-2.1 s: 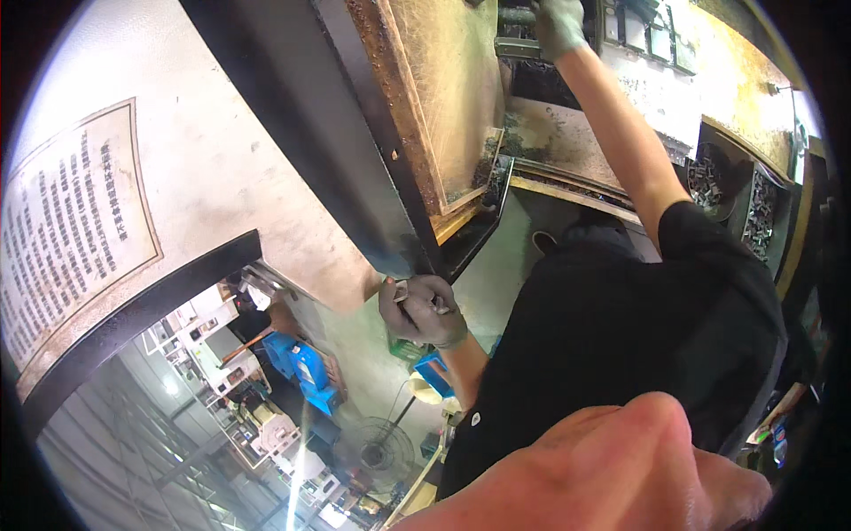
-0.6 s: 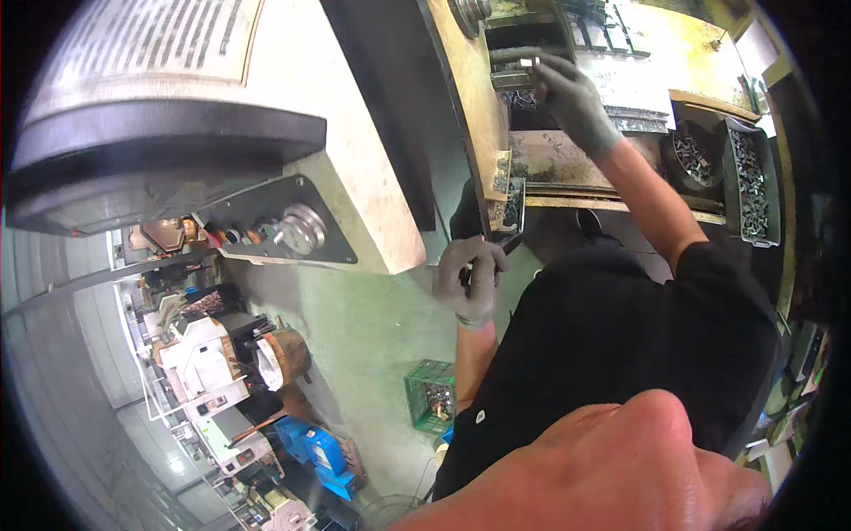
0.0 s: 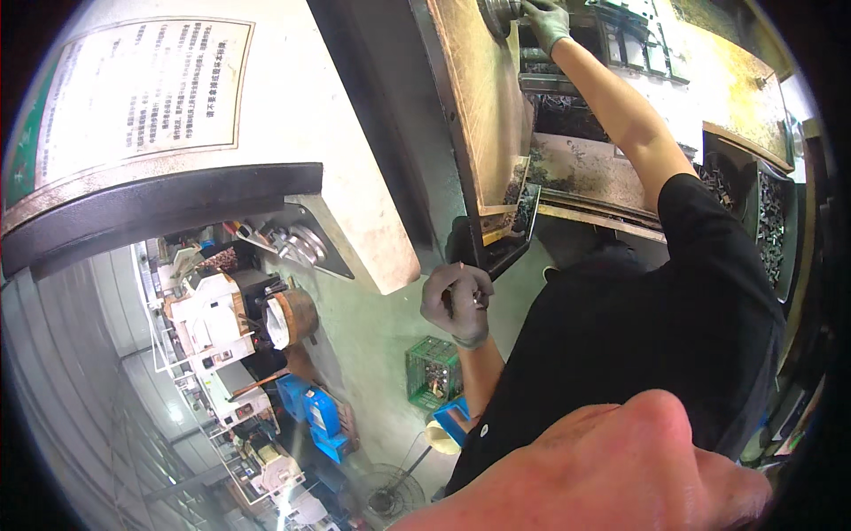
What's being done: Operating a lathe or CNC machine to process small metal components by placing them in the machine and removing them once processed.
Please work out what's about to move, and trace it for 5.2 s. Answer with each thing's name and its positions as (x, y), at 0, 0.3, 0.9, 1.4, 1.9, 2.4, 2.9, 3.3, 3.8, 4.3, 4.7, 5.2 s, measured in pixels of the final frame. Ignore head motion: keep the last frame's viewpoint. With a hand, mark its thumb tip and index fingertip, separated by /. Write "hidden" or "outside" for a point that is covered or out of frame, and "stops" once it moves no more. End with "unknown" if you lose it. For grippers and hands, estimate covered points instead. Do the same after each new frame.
black sliding lathe door with grille window: (419, 126) (419, 126) (419, 126) (419, 126) (419, 126) (419, 126) (419, 126) (419, 126) (419, 126) (582, 293) (612, 403) (601, 498)
handful of small metal parts: (476, 297) (471, 299) (404, 328) (289, 278) (286, 266) (296, 269) (343, 297) hidden hidden hidden hidden hidden
small metal blank: hidden hidden hidden hidden hidden hidden hidden (723, 178) (698, 227) (653, 291) (693, 289) hidden
left hand: (464, 277)/(460, 266) (458, 279)/(451, 266) (383, 320)/(384, 307) (286, 260)/(269, 241) (291, 248)/(275, 225) (296, 253)/(280, 232) (353, 281)/(347, 262) (554, 407)/(577, 396) (741, 416)/(747, 407) (713, 467)/(717, 461) (669, 524)/(673, 520) outside
right hand: (523, 0)/outside (514, 6)/(524, 6) (509, 10)/(524, 7) (503, 9)/(512, 5) (520, 4)/outside (572, 173)/(566, 169) (688, 216)/(687, 208) (727, 172)/(727, 165) (646, 283)/(641, 257) (644, 311)/(653, 277) (672, 297)/(691, 264) (697, 261)/(704, 235)

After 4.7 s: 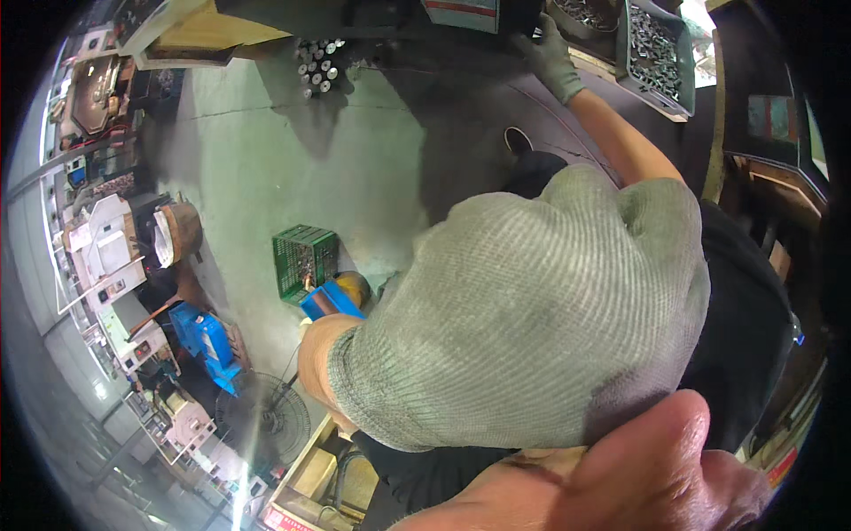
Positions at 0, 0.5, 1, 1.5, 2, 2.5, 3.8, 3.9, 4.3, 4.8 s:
black sliding lathe door with grille window: (386, 19) (356, 55) (356, 55) hidden hidden hidden hidden hidden hidden hidden
black sliding lathe door with warning label: hidden outside outside outside outside outside (498, 515) (511, 516) (522, 521) outside
handful of small metal parts: hidden hidden hidden (365, 354) (447, 361) (523, 377) (569, 400) (572, 399) (577, 411) (551, 495)
left hand: (623, 242)/(625, 219) (464, 408)/(448, 397) (323, 462)/(301, 456) (352, 357)/(349, 348) (447, 374)/(439, 372) (521, 391)/(518, 384) (571, 416)/(559, 412) (574, 413)/(563, 411) (580, 422)/(572, 418) (551, 497)/(549, 496)
right hand: (508, 35)/(528, 12) (553, 40)/(562, 27) (534, 68)/(534, 66) (378, 136)/(375, 136) (298, 328)/(294, 330) (408, 462)/(389, 468) (421, 466)/(408, 468) (435, 468)/(422, 472) (487, 480)/(474, 487) (530, 478)/(518, 490)

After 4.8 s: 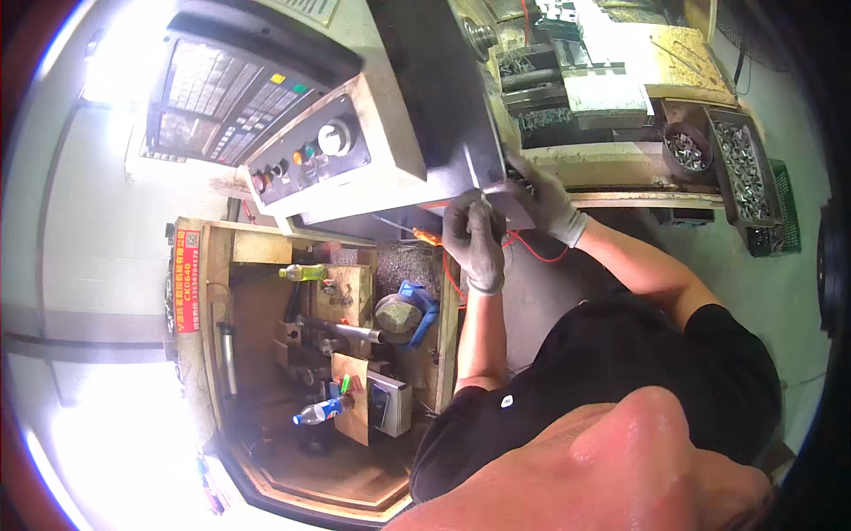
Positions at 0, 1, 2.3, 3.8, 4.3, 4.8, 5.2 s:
black sliding lathe door with warning label: (445, 106) (423, 45) stops
handful of small metal parts: (479, 206) (458, 167) (469, 171) hidden hidden hidden hidden
small machined metal part: (495, 36) (497, 42) (507, 148) hidden hidden hidden hidden
left hand: (477, 207)/(477, 195) (457, 171)/(456, 174) (467, 170)/(454, 148) (495, 369)/(499, 371) (334, 235)/(317, 230) (307, 195)/(299, 179) (311, 173)/(298, 162)
right hand: (514, 182)/(511, 147) (498, 43)/(502, 46) (485, 172)/(478, 157) (500, 36)/(501, 37) (511, 48)/(521, 51) (485, 51)/(496, 52) (493, 37)/(498, 36)

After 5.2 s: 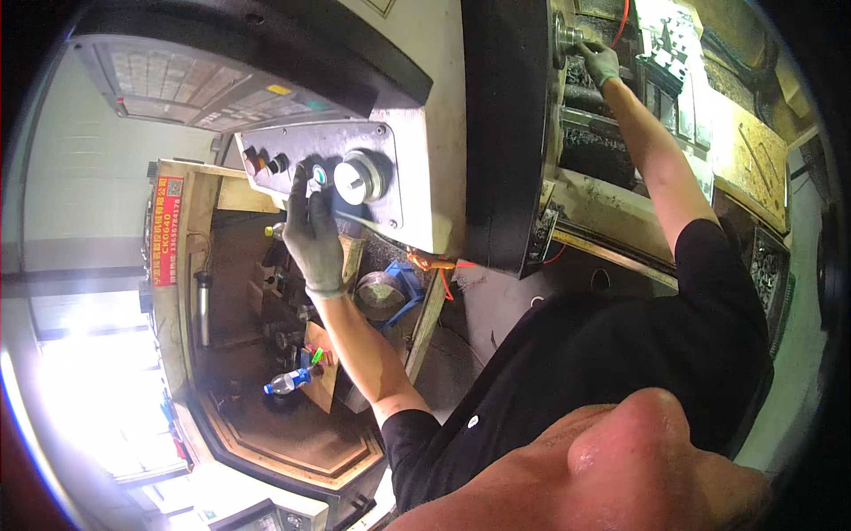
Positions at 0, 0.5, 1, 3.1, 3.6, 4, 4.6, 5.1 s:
black sliding lathe door with warning label: (508, 139) (508, 139) (512, 147) (742, 204) (742, 204) (742, 204) hidden hidden
handful of small metal parts: hidden hidden hidden (682, 386) (642, 442) (626, 509) outside outside
left hand: (319, 191)/(304, 168) (328, 197)/(318, 168) (407, 259)/(369, 232) (702, 378)/(705, 381) (651, 446)/(653, 449) (635, 518)/(631, 517) outside outside
right hand: (576, 42)/(580, 42) (561, 195)/(556, 187) (552, 234)/(544, 232) (528, 478)/(530, 477) outside outside outside outside

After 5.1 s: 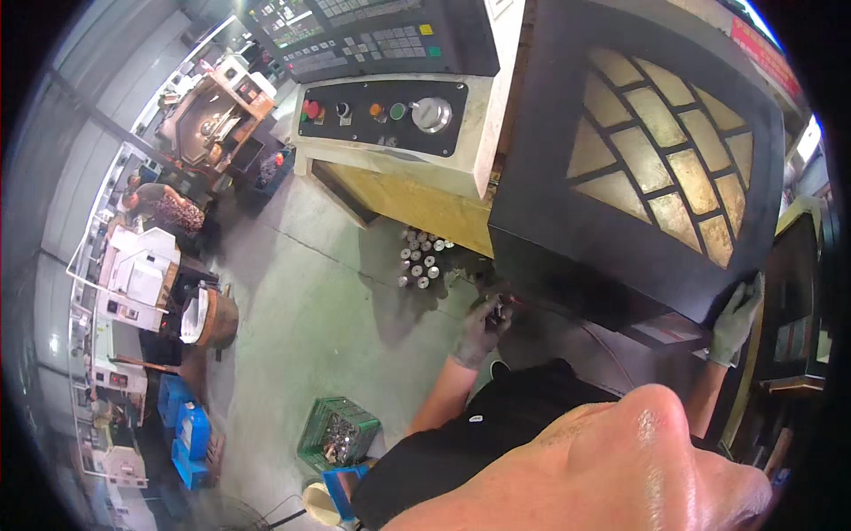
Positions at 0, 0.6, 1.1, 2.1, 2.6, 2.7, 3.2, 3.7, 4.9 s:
black sliding lathe door with grille window: (645, 179) (650, 189) (650, 183) (589, 187) (554, 177) (545, 166) (499, 118) (481, 121) (481, 121)
handful of small metal parts: (499, 313) (446, 315) (441, 321) (439, 333) (458, 293) (476, 278) (527, 242) hidden (519, 234)
small shiny metal workpiece: hidden hidden hidden hidden hidden hidden (598, 101) (580, 109) hidden
left hand: (485, 292)/(502, 291) (436, 297)/(445, 286) (434, 296)/(448, 287) (442, 313)/(451, 300) (474, 289)/(481, 275) (494, 276)/(501, 260) (533, 235)/(537, 222) (517, 225)/(508, 208) (535, 244)/(510, 200)
right hand: (743, 286)/(759, 274) (752, 286)/(766, 278) (754, 282)/(766, 283) (690, 253)/(713, 252) (598, 235)/(617, 216) (578, 242)/(597, 217) (541, 243)/(538, 221) (573, 114)/(575, 115) (545, 226)/(548, 200)

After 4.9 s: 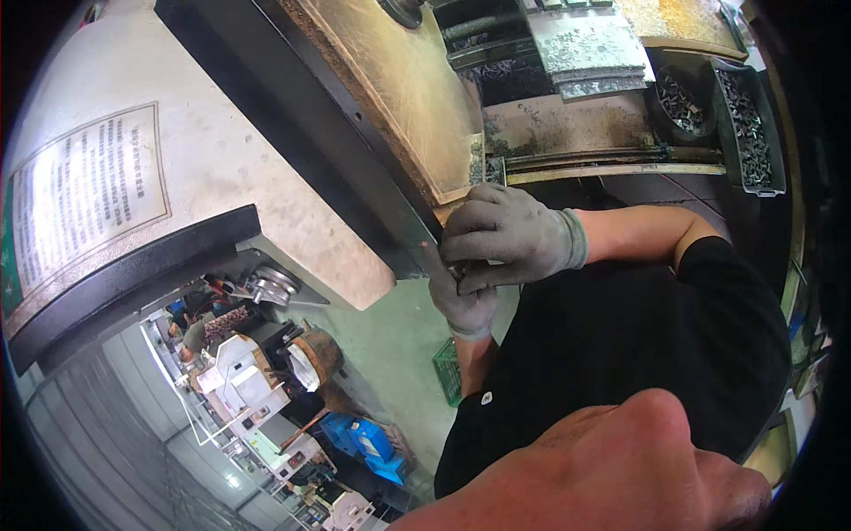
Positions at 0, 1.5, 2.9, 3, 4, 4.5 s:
black sliding lathe door with grille window: (339, 119) (402, 121) (396, 133) stops
handful of small metal parts: (456, 271) hidden (289, 319) (289, 310) hidden hidden
left hand: (482, 260)/(421, 240) (453, 263)/(448, 251) (272, 298)/(255, 287) (274, 295)/(257, 286) (509, 311)/(514, 309) (588, 357)/(590, 356)
right hand: (472, 276)/(454, 254) outside (470, 18)/(466, 21) (513, 47)/(505, 48) (623, 244)/(620, 226) (615, 274)/(604, 259)

